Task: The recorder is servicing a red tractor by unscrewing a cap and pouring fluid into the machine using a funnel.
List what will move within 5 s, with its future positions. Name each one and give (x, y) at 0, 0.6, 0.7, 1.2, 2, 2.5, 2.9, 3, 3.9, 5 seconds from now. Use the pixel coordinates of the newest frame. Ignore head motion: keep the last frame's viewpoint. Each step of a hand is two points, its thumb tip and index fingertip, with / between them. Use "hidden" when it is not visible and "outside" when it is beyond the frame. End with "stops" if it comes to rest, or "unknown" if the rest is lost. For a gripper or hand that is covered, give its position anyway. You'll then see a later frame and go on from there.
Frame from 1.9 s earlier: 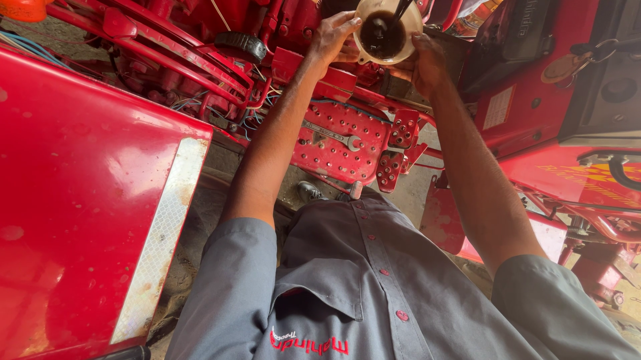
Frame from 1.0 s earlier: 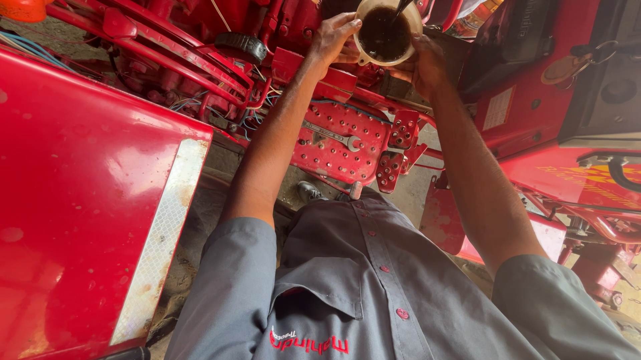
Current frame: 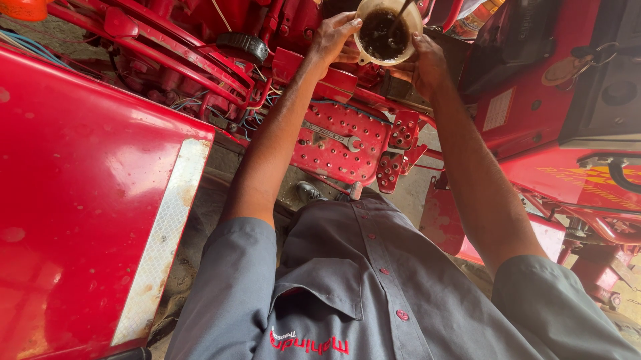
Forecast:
cream plastic funnel: (388, 32) (388, 32) (388, 32) (389, 31) (389, 30) (389, 29) (391, 27) (391, 27) (396, 21) (403, 19)
left hand: (357, 23)/(358, 11) (358, 23)/(358, 11) (357, 23)/(357, 11) (357, 23)/(358, 11) (358, 21)/(362, 11) (358, 18)/(361, 9) (359, 17)/(361, 7) (359, 16)/(361, 7) (364, 10)/outside outside/(371, 6)
right hand: (417, 33)/(403, 32) (418, 33)/(405, 32) (419, 33)/(405, 32) (417, 31)/(403, 34) (419, 30)/(403, 33) (420, 32)/(405, 30) (421, 30)/(406, 29) (421, 29)/(406, 28) (426, 24)/(410, 27) (436, 17)/(418, 22)

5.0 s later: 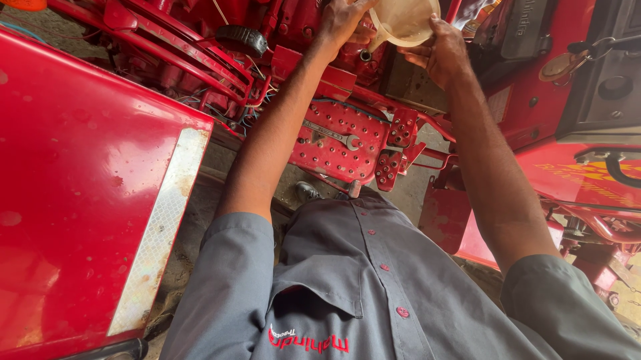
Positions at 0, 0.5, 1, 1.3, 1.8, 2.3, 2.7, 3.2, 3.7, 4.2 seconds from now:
cream plastic funnel: (404, 16) (400, 19) (395, 20) (393, 20) (395, 18) (398, 17) (400, 16) (399, 16) (399, 15) (388, 28)
left hand: outside/(372, 4) (369, 1)/outside (359, 7)/outside (354, 8)/outside (354, 3)/outside outside/(359, 1) outside outside outside (358, 22)/(364, 20)
right hand: (436, 15)/(418, 20) (434, 16)/(415, 20) (429, 16)/(412, 19) (429, 13)/(411, 17) (432, 8)/(414, 10) (441, 6)/(422, 5) (442, 3)/(422, 3) (441, 3)/(422, 3) (441, 4)/(422, 2) (416, 37)/(402, 35)

